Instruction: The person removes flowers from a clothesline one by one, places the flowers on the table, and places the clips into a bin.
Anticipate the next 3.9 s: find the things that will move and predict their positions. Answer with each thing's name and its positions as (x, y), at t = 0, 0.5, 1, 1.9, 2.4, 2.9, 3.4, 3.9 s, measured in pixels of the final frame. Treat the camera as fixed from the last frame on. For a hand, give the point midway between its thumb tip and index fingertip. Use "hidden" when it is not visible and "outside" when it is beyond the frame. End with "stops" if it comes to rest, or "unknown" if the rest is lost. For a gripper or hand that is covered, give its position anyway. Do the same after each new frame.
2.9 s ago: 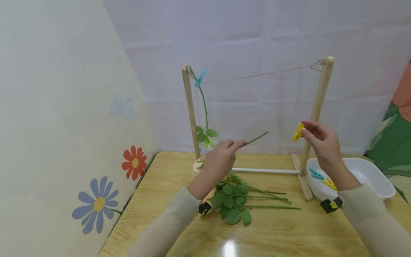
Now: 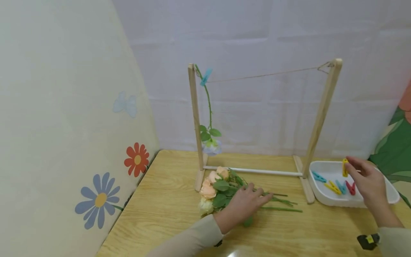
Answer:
yellow clothespin: (345, 168) (341, 171) (333, 187) (333, 187) (333, 187) (333, 187) (333, 187) hidden
left hand: (251, 195) (249, 199) (245, 199) (237, 191) (237, 185) (225, 170) (214, 146) (208, 134)
right hand: (326, 160) (324, 164) (322, 166) (320, 157) (313, 149) (310, 135) (297, 118) (284, 103)

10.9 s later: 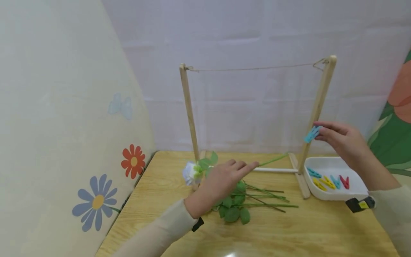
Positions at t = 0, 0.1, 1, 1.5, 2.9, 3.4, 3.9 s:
pale blue rose with stem: hidden (234, 172) (240, 184) (241, 186) stops
light blue clothespin: hidden (315, 137) (333, 147) (342, 153) (362, 171) (361, 185) (361, 185)

